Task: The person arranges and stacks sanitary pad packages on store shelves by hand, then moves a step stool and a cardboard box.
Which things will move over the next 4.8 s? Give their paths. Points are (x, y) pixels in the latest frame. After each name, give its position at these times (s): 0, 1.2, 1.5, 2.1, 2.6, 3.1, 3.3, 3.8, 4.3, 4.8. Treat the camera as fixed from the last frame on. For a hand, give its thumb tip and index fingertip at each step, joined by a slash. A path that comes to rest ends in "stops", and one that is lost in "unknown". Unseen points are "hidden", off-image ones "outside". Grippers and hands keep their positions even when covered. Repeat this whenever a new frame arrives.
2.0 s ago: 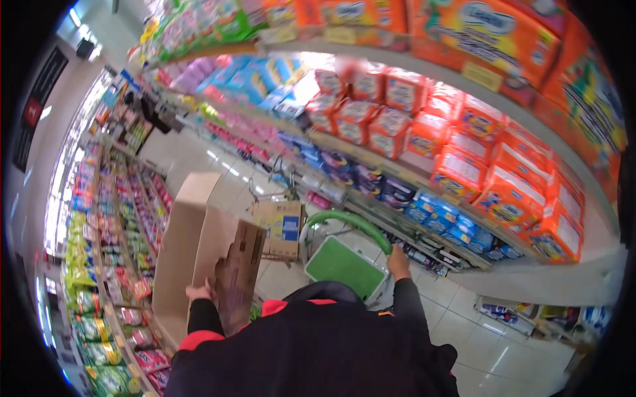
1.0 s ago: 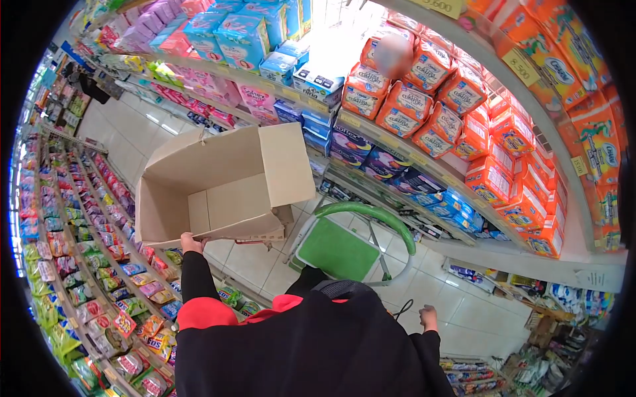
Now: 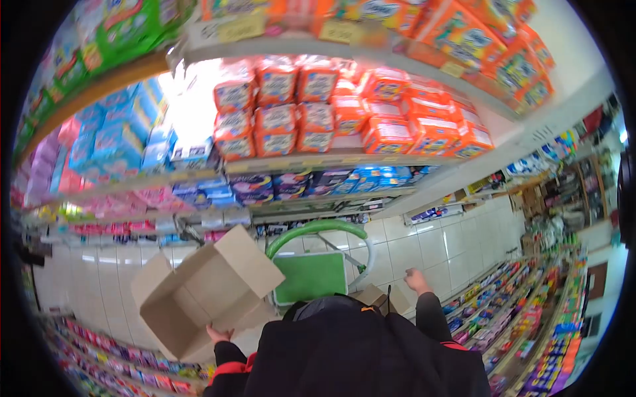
orange Charm pad pack: (459, 38) (459, 38) (459, 38) (495, 53) (495, 54) (512, 58) (518, 57) (527, 59) (544, 61) (552, 68)
left hand: (208, 321)/(214, 323) (316, 236)/(306, 222) (313, 236)/(304, 223) (291, 234)/(279, 224) (284, 176)/(279, 169) (365, 132)/(357, 124) (415, 90)/(410, 79) (443, 65)/(432, 51) (486, 72)/(477, 60) (521, 93)/(510, 55)
right hand: (405, 278)/(407, 271) (455, 175)/(458, 168) (537, 122)/(541, 116) (530, 66)/(534, 59) (523, 59)/(524, 56) (530, 64)/(531, 57) (534, 68)/(535, 60) (540, 74)/(540, 63) (557, 77)/(558, 66) (563, 82)/(564, 73)

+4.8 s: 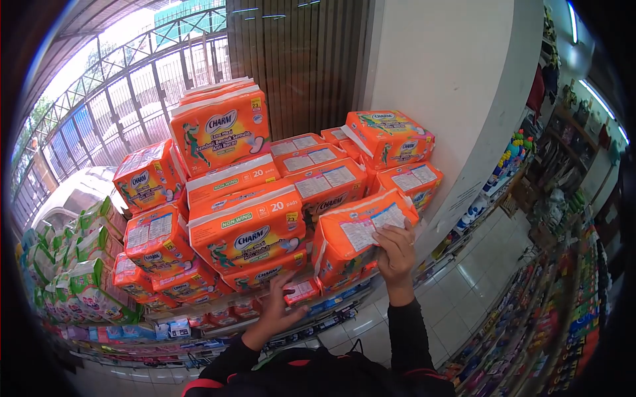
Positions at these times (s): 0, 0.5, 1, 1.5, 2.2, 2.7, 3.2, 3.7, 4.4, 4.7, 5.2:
orange Charm pad pack: (364, 233) (369, 281) (368, 269) (381, 248) (368, 224) (339, 217) stops
orange Charm pad pack: (389, 137) (389, 137) (389, 137) (389, 137) (389, 137) (389, 137) (389, 137) (387, 135) (330, 137) (349, 136) (393, 139)
left hand: (306, 307)/(293, 274) (356, 328)/(328, 277) (352, 314)/(326, 271) (354, 289)/(332, 243) (329, 260)/(323, 230) (322, 257)/(319, 235) (306, 288)/(306, 271) (252, 331)/(250, 322) (244, 334)/(241, 326) stops
right hand: (382, 241)/(377, 235) (387, 285)/(379, 282) (382, 280)/(377, 280) (391, 256)/(429, 215) (383, 231)/(412, 209) (368, 222)/(374, 200) (389, 185)/(397, 163) (376, 137)/(379, 136) (340, 141)/(340, 138) (382, 133)/(382, 132) (392, 151)/(392, 147)

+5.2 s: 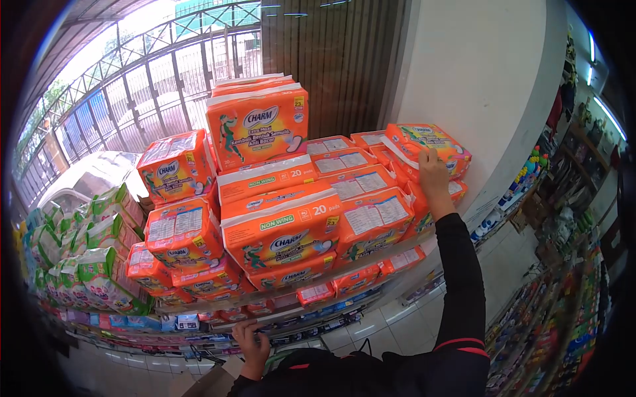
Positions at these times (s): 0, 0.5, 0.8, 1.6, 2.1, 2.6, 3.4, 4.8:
orange Charm pad pack: (328, 146) (328, 146) (328, 146) (328, 146) (328, 146) (330, 144) (353, 91) (446, 106)
left hand: (260, 335)/(259, 327) (261, 336)/(262, 328) (262, 338)/(262, 330) (257, 337)/(257, 331) (237, 340)/(235, 333) (223, 344)/(221, 341) (267, 332)/(270, 323) (443, 112)/(402, 99)
right hand: (424, 162)/(425, 158) (425, 163)/(425, 155) (424, 166)/(424, 156) (422, 168)/(425, 156) (356, 128)/(357, 126) (350, 140)/(355, 139) (399, 71)/(401, 77) (489, 77)/(496, 77)

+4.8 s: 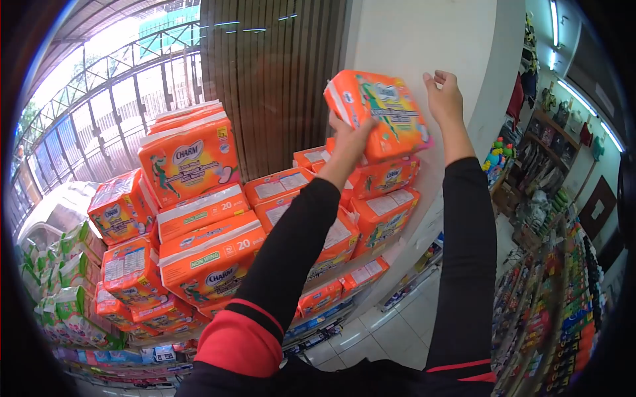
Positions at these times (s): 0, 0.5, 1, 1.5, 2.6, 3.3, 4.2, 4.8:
orange Charm pad pack: (378, 114) (378, 137) (381, 136) (350, 148) (339, 131) stops
orange Charm pad pack: (186, 108) (186, 108) (186, 108) (186, 108) (261, 134) (250, 165) (212, 164) (212, 164)
orange Charm pad pack: (191, 161) (191, 161) (191, 161) (191, 161) (191, 161) (191, 161) (214, 104) (253, 118)
left hand: (376, 121)/(334, 113) (355, 122)/(358, 135) (354, 122)/(339, 148) (373, 226)/(334, 178) (151, 379)/(128, 365) (155, 384)/(135, 372) outside/(140, 387) (159, 396)/(141, 386)
right hand: (429, 75)/(439, 73) (525, 141)/(532, 139) (498, 162)/(503, 158) (375, 140)/(381, 128) (281, 132)/(266, 109) (271, 176)/(266, 162) (260, 87)/(267, 82) (298, 96)/(302, 91)

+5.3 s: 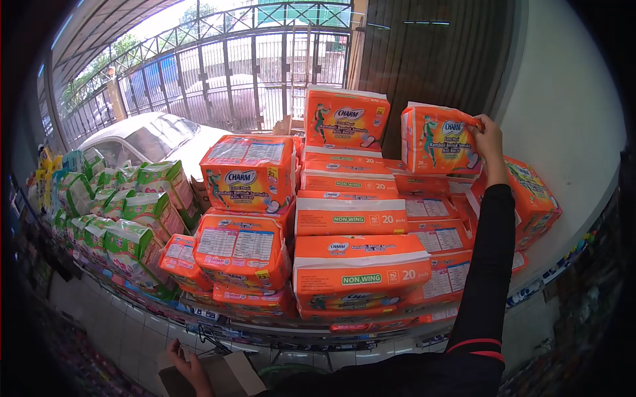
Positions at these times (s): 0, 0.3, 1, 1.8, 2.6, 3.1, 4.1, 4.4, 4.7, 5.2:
orange Charm pad pack: (442, 140) (417, 138) (410, 139) (406, 146) (413, 151) (413, 151) (413, 151) (417, 144) (441, 117) (451, 98)
orange Charm pad pack: (346, 119) (346, 119) (346, 119) (346, 119) (340, 120) (367, 108) (345, 146) (345, 146) (345, 146) (357, 145)
left hand: (191, 357)/(176, 340) (191, 356)/(177, 340) (191, 356)/(176, 340) (198, 353)/(183, 338) (191, 366)/(175, 352) (189, 370)/(174, 357) (188, 369)/(173, 356) (188, 362)/(175, 353) (156, 351)/(140, 335) (355, 150)/(359, 138)
right hand: (470, 126)/(472, 121) (449, 130)/(452, 126) (438, 136)/(441, 132) (411, 163)/(407, 139) (370, 123)/(367, 103) (399, 71)/(403, 69) (421, 135)/(421, 124) (421, 150)/(419, 143) (447, 121)/(449, 116) (452, 81)/(456, 82)

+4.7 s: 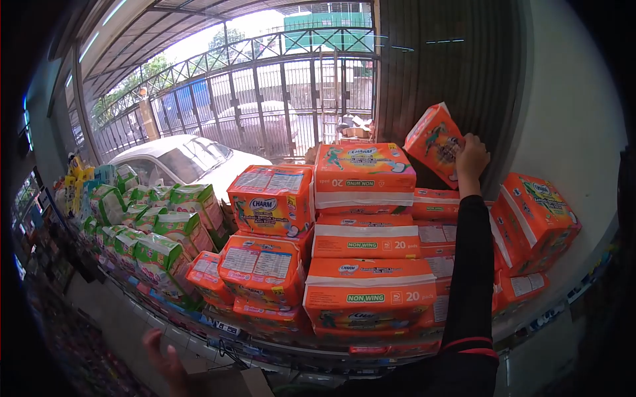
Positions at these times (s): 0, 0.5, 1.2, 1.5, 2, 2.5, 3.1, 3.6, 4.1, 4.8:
orange Charm pad pack: (439, 145) (433, 128) (485, 151) (471, 138) (373, 152) stops
orange Charm pad pack: (365, 175) (376, 173) (379, 174) (399, 214) (386, 209) (389, 208) (382, 192) stops
left hand: (171, 350)/(159, 334) (368, 179)/(371, 167) (369, 164)/(371, 166) (392, 221)/(394, 220) (409, 243)/(406, 237) (401, 221)/(398, 211) (358, 196)/(365, 179) (147, 310)/(131, 270) (150, 359)/(142, 341) (177, 349)/(173, 333)
right hand: (462, 145)/(464, 140) (459, 104)/(464, 105) (512, 129)/(514, 133) (497, 117)/(502, 120) (381, 132)/(380, 129) (436, 206)/(434, 163) (402, 222)/(412, 186) (425, 141)/(395, 155) (546, 231)/(510, 199) (384, 324)/(415, 304)

